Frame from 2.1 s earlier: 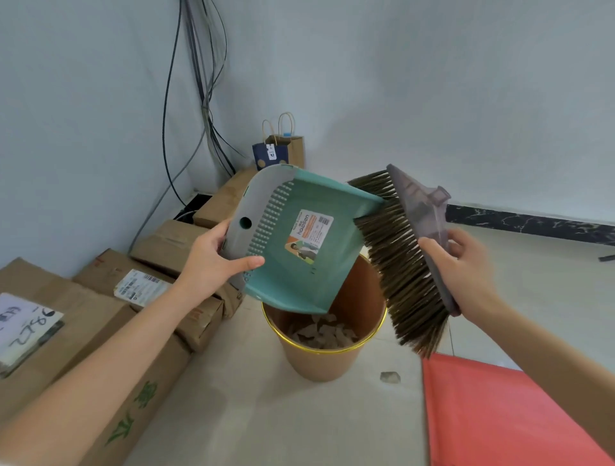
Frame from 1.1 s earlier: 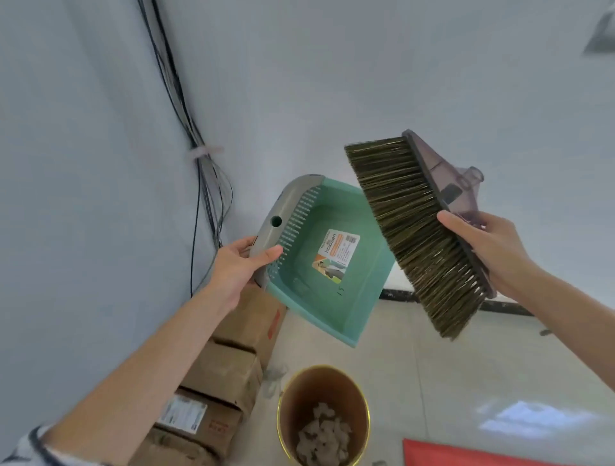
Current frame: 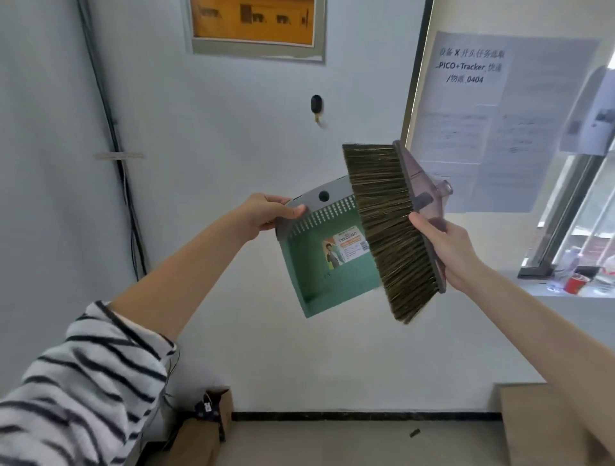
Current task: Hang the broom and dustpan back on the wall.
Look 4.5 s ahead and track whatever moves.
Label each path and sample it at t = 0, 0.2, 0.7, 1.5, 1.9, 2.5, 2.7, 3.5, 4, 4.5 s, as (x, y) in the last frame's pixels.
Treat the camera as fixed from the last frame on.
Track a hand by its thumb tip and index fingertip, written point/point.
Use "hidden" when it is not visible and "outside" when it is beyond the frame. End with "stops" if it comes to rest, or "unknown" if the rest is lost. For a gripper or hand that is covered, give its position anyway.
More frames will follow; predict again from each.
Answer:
green dustpan: (334, 250) (325, 262) (313, 188) (312, 155) (309, 156) (314, 159) (314, 165) (319, 157) stops
purple broom head with bristles: (399, 229) (378, 225) (353, 169) (349, 143) (351, 146) (356, 146) (355, 151) (358, 142) (362, 147) (370, 83)
left hand: (306, 209)/(300, 209) (300, 207)/(296, 208) (280, 151)/(286, 149) (290, 117)/(294, 120) (290, 116)/(291, 120) (290, 123)/(291, 127) (292, 128)/(295, 133) (293, 121)/(294, 125) stops
right hand: (411, 214)/(411, 225) (387, 218)/(391, 223) (357, 164)/(361, 169) (353, 134)/(354, 140) (353, 131)/(352, 139) (357, 130)/(356, 139) (355, 135)/(355, 144) (359, 125)/(359, 133) (359, 128)/(358, 138) (368, 70)/(373, 72)

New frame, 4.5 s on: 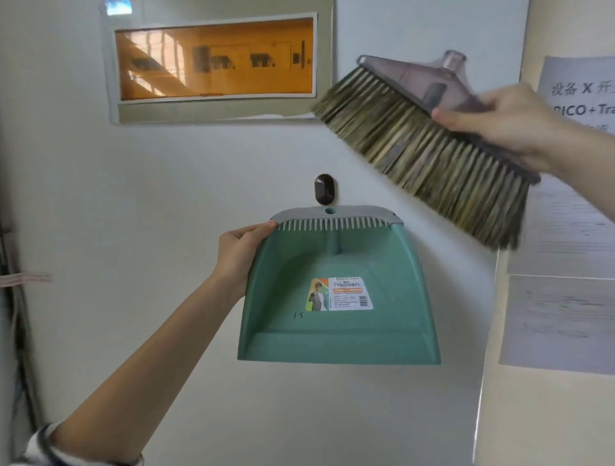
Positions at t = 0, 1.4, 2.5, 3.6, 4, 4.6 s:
purple broom head with bristles: (437, 144) (325, 180) (321, 179) (321, 179) (321, 178) (318, 187)
left hand: (276, 224)/(280, 231) (276, 222)/(279, 227) (275, 221)/(279, 232) (247, 217)/(262, 236) (223, 214)/(227, 226) (240, 204)/(216, 156)
right hand: (431, 116)/(440, 123) (320, 174)/(329, 149) (321, 171)/(325, 144) (326, 166)/(329, 137) (328, 150)/(334, 130) (318, 161)/(339, 96)

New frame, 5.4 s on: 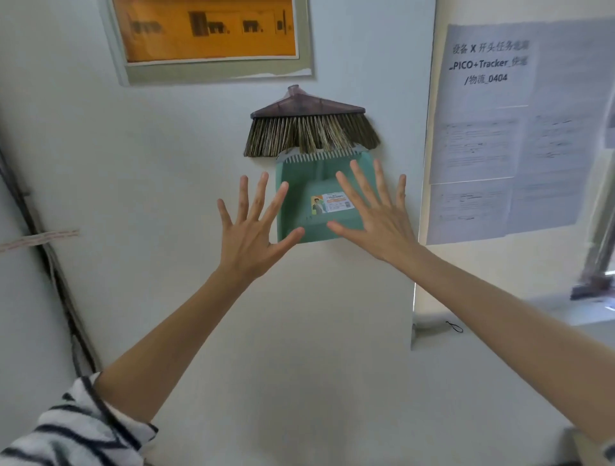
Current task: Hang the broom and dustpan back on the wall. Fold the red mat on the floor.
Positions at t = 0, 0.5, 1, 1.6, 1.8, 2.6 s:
left hand: (299, 228)/(281, 184) (323, 285)/(303, 238) (388, 404)/(358, 334) outside outside outside
right hand: (330, 223)/(341, 173) (349, 290)/(364, 235) (433, 416)/(443, 331) outside outside outside

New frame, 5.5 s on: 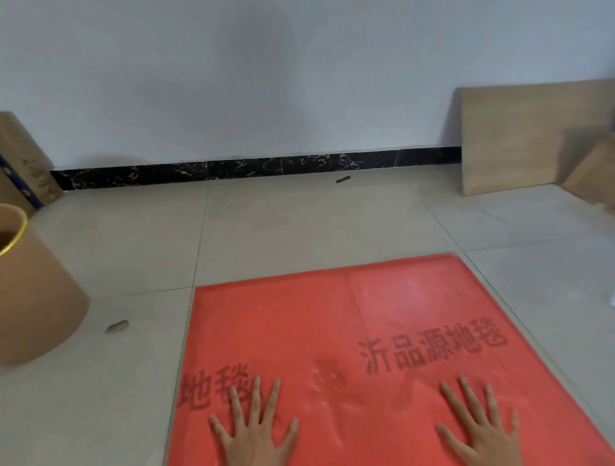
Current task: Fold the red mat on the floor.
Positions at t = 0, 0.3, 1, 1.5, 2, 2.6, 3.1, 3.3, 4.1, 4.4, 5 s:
left hand: (298, 415)/(278, 373) (299, 430)/(277, 382) (299, 411)/(285, 375) outside outside outside outside outside (192, 318)/(179, 290) (210, 298)/(196, 284) (214, 290)/(205, 282)

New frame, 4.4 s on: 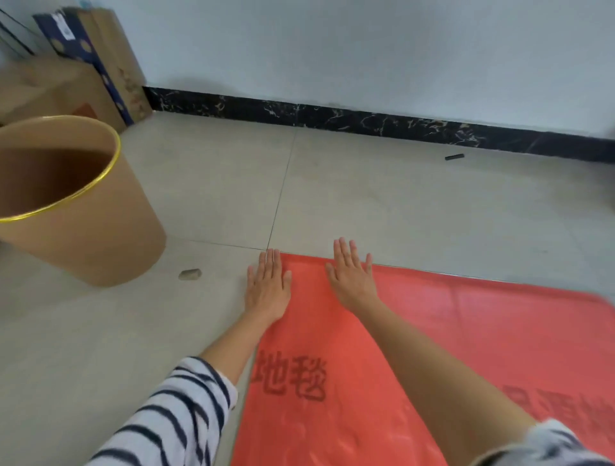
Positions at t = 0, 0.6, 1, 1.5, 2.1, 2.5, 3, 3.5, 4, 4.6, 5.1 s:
left hand: (287, 271)/(274, 250) (290, 261)/(280, 247) (291, 259)/(280, 244) (289, 261)/(278, 242) (345, 276)/(350, 263) outside outside outside outside outside/(600, 265) (592, 291)/(574, 272)
right hand: (332, 262)/(340, 238) (302, 253)/(311, 236) (302, 256)/(312, 238) (306, 255)/(314, 234) outside outside outside outside outside outside (604, 298)/outside

